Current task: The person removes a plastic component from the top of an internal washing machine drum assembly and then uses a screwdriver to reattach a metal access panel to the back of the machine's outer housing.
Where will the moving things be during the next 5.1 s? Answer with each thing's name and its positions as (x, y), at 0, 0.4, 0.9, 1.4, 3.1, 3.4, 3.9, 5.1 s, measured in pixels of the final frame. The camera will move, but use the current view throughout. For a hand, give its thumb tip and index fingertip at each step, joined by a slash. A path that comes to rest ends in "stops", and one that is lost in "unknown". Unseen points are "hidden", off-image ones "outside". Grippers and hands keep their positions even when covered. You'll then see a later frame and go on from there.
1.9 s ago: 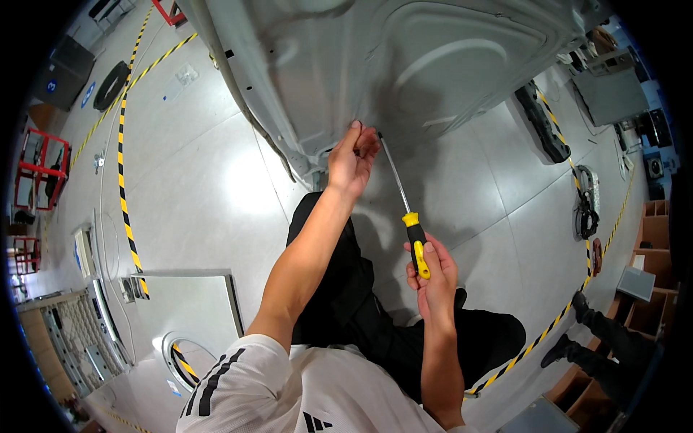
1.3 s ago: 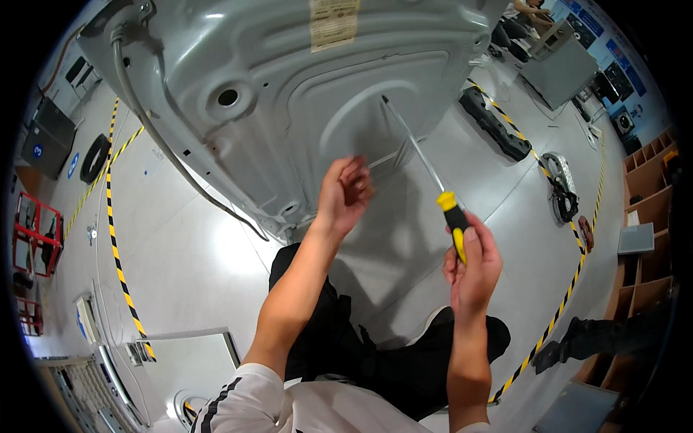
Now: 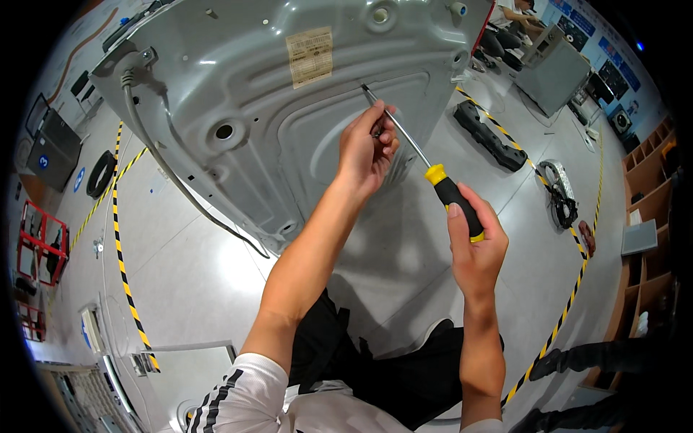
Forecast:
yellow and black screwdriver: (435, 174) (438, 174) (439, 174) (437, 173) (450, 159) (450, 156) (444, 163) (441, 165)
bunch of small screws: (377, 132) (380, 133) (380, 134) (377, 132) (395, 134) (399, 134) (386, 134) (383, 133)
left hand: (378, 103)/(391, 110) (380, 103)/(393, 111) (381, 104)/(394, 112) (380, 102)/(393, 112) (398, 104)/(412, 114) (397, 105)/(412, 114) (388, 103)/(399, 111) (383, 102)/(395, 109)
right hand: (455, 208)/(459, 191) (458, 207)/(460, 191) (459, 208)/(461, 192) (459, 207)/(460, 191) (499, 195)/(479, 183) (481, 200)/(502, 162) (468, 205)/(478, 173) (458, 206)/(480, 171)

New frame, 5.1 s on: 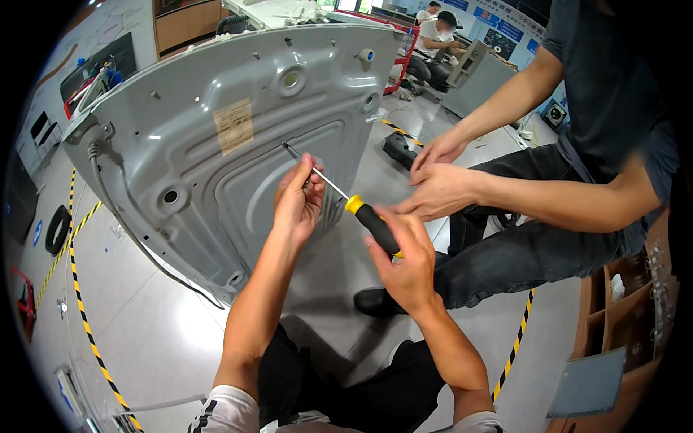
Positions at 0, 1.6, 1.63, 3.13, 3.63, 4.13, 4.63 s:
yellow and black screwdriver: (354, 205) (356, 218) (357, 219) (376, 221) (387, 235) (374, 216) (392, 215)
bunch of small screws: (306, 183) (292, 182) (291, 182) hidden hidden hidden hidden
left hand: (303, 156)/(315, 160) (289, 153)/(302, 154) (287, 152)/(299, 153) (277, 267)/(283, 263) (292, 266)/(291, 263) stops
right hand: (374, 237)/(389, 203) (382, 248)/(375, 231) (383, 250)/(376, 232) (403, 254)/(399, 231) (407, 268)/(411, 243) (395, 250)/(399, 224) (425, 245)/(397, 234)

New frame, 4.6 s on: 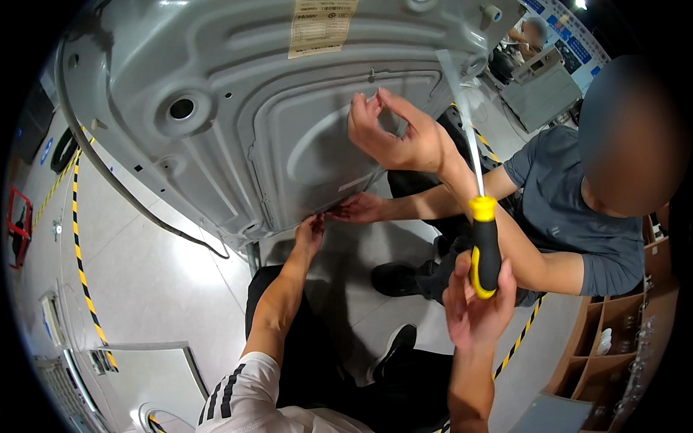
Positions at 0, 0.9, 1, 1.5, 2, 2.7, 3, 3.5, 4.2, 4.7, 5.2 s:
yellow and black screwdriver: (483, 209) (458, 294) (459, 295) (437, 307) (431, 311) (421, 315) (418, 314) (395, 308) (400, 333) (392, 334) (386, 348)
gray metal access panel: (338, 143) (338, 143) (338, 143) (336, 142) (338, 146) (329, 154) (337, 155) (351, 156) (294, 216) stops
left hand: (314, 215)/(316, 215) (315, 215)/(316, 213) (314, 215)/(316, 214) (315, 216)/(315, 215) (318, 218)/(321, 214) (319, 220)/(322, 216) (318, 221)/(320, 219) (320, 217)/(324, 215) (309, 214)/(309, 219) (339, 180)/(348, 179) (319, 211)/(326, 201)
right hand: (514, 260)/(478, 232) (419, 325)/(427, 303) (414, 317)/(426, 307) (402, 320)/(411, 319) (398, 324)/(407, 326) (385, 327)/(400, 329) (384, 322)/(395, 322) (376, 310)/(377, 296) (382, 331)/(387, 325) (378, 336)/(381, 326) (375, 350)/(376, 340)

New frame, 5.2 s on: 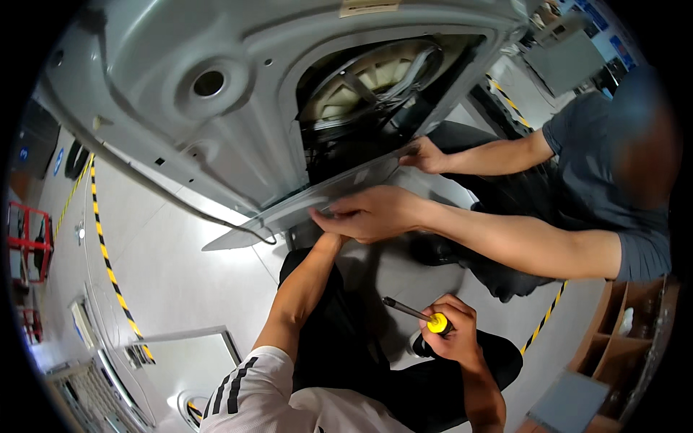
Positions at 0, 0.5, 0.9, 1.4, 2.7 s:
yellow and black screwdriver: (436, 323) (432, 345) (432, 354) (416, 386) (378, 399)
gray metal access panel: (338, 193) (378, 148) (380, 122) stops
left hand: (358, 181)/(363, 170) (375, 215)/(383, 214) (379, 241)/(380, 241) (363, 309)/(367, 306) (324, 357)/(331, 350)
right hand: (425, 325)/(427, 314) (422, 347)/(423, 339) (424, 358)/(427, 352) (413, 395)/(414, 389) (377, 411)/(380, 402)

